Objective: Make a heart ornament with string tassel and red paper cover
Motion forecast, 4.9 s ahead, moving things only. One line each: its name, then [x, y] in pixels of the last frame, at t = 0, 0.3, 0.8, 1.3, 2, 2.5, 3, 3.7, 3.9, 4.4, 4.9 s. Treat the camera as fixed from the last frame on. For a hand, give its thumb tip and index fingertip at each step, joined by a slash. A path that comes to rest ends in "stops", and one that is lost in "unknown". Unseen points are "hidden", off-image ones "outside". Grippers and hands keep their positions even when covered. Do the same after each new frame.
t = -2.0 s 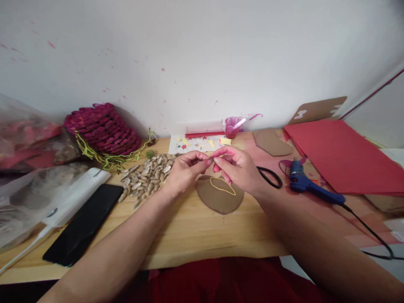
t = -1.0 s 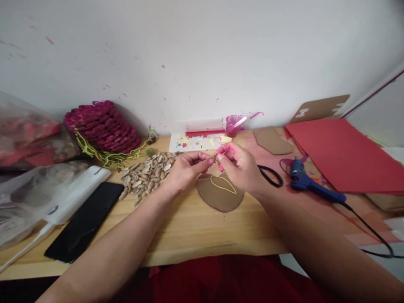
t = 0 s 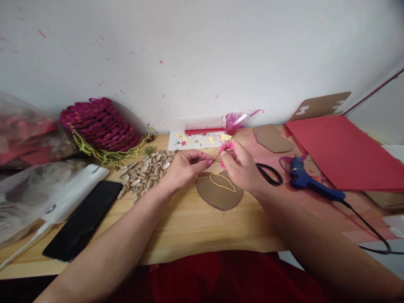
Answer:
yellow-green tassel with brown string: [215, 159] [216, 160] [217, 159] [218, 159] [210, 159] [207, 160] [203, 165] [199, 162] [207, 162] [210, 163] [220, 156]
left hand: [215, 162]/[213, 163] [217, 164]/[218, 161] [216, 165]/[215, 163] [216, 164]/[217, 162] [216, 157]/[209, 160] [213, 155]/[207, 157] [212, 154]/[205, 159] [203, 143]/[204, 151] [212, 155]/[209, 156] [216, 163]/[207, 165] [199, 156]/[199, 139]
right hand: [220, 153]/[221, 153] [220, 152]/[221, 153] [219, 153]/[221, 152] [220, 152]/[221, 152] [211, 156]/[213, 160] [207, 164]/[210, 164] [210, 163]/[211, 164] [210, 162]/[208, 162] [213, 160]/[211, 160] [216, 151]/[220, 153] [220, 146]/[225, 150]

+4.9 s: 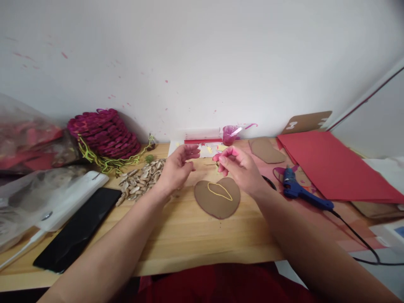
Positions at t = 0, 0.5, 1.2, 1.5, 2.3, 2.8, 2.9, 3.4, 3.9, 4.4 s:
yellow-green tassel with brown string: [218, 166] [213, 171] [191, 178] [211, 211] [222, 232] stops
yellow string loop: [220, 191] [220, 191] [220, 191] [220, 191] [219, 191] [217, 188] [217, 186] [218, 180] [215, 186] [217, 190]
left hand: [198, 165]/[198, 149] [218, 173]/[214, 175] [207, 161]/[201, 167] [218, 191]/[209, 199] [208, 207]/[209, 198] [205, 199]/[207, 196] [205, 193]/[207, 188] [214, 174]/[219, 177] [209, 179]/[214, 178] [212, 190]/[215, 192]
right hand: [218, 156]/[222, 160] [215, 162]/[218, 163] [218, 159]/[221, 160] [217, 163]/[221, 166] [228, 199]/[232, 197] [227, 188]/[228, 190] [227, 185]/[228, 188] [223, 184]/[224, 187] [227, 188]/[227, 191] [223, 196]/[224, 198]

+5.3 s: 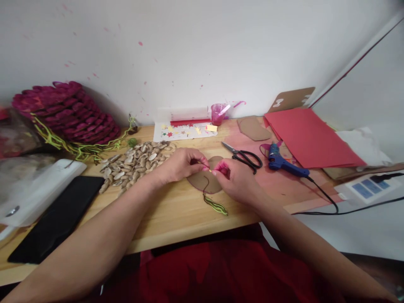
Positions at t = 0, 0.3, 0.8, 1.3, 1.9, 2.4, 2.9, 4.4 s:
blue hot glue gun: [282, 162] [282, 162] [280, 162] [302, 155] [244, 161] [239, 159] [234, 159] [231, 156]
left hand: [207, 169]/[207, 169] [203, 167]/[205, 169] [204, 165]/[203, 168] [204, 165]/[203, 168] [198, 165]/[200, 167] stops
right hand: [214, 172]/[216, 175] [255, 160]/[255, 157] [290, 171]/[287, 157] [291, 165]/[288, 166] [235, 175]/[238, 174] [229, 172]/[239, 178] [226, 165]/[233, 179] [222, 166]/[236, 179]

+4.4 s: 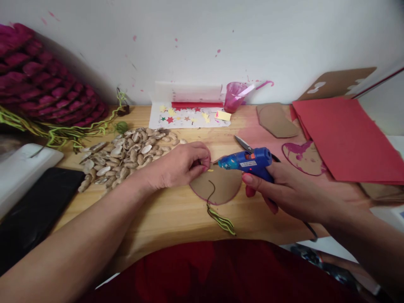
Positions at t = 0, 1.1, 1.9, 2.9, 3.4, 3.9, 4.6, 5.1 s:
blue hot glue gun: [251, 162] [252, 162] [262, 171] [257, 172] [257, 173] [257, 173] [255, 169] [256, 168]
left hand: [201, 166]/[206, 172] [203, 165]/[207, 171] [206, 163]/[208, 169] [210, 159]/[210, 166] [211, 159]/[211, 165] [211, 160]/[211, 166] [207, 158]/[214, 162] [208, 155]/[212, 159]
right hand: [239, 177]/[253, 192] [241, 176]/[257, 195] [254, 187]/[262, 201] [246, 189]/[259, 200] [247, 191]/[257, 201] [246, 188]/[248, 192] [244, 180]/[250, 190] [246, 178]/[247, 189]

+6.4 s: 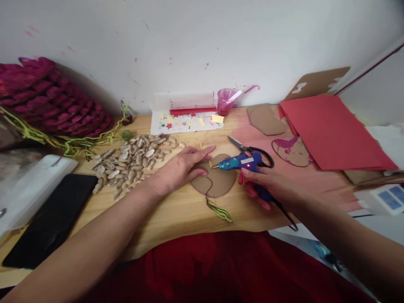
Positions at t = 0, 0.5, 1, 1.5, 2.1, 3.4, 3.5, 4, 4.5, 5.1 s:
blue hot glue gun: [247, 163] [249, 167] [244, 156] [243, 156] [247, 162] [246, 159] [247, 161] [244, 157] [246, 161] [243, 155]
right hand: [239, 169]/[242, 180] [242, 174]/[247, 186] [239, 156]/[242, 171] [238, 158]/[245, 172] [242, 166]/[247, 181] [240, 162]/[246, 179] [242, 163]/[248, 181] [240, 158]/[247, 175] [241, 165]/[249, 182] [236, 158]/[241, 170]

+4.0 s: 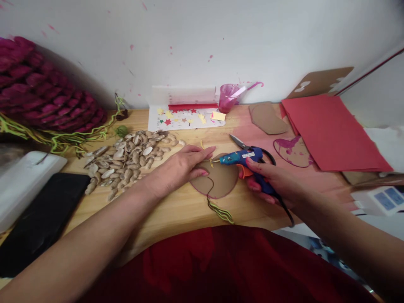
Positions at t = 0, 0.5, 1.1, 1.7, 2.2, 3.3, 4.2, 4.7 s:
right hand: [244, 158]/[249, 176] [244, 165]/[251, 183] [239, 158]/[244, 171] [243, 167]/[248, 181] [239, 157]/[245, 167] [240, 157]/[248, 167] stops

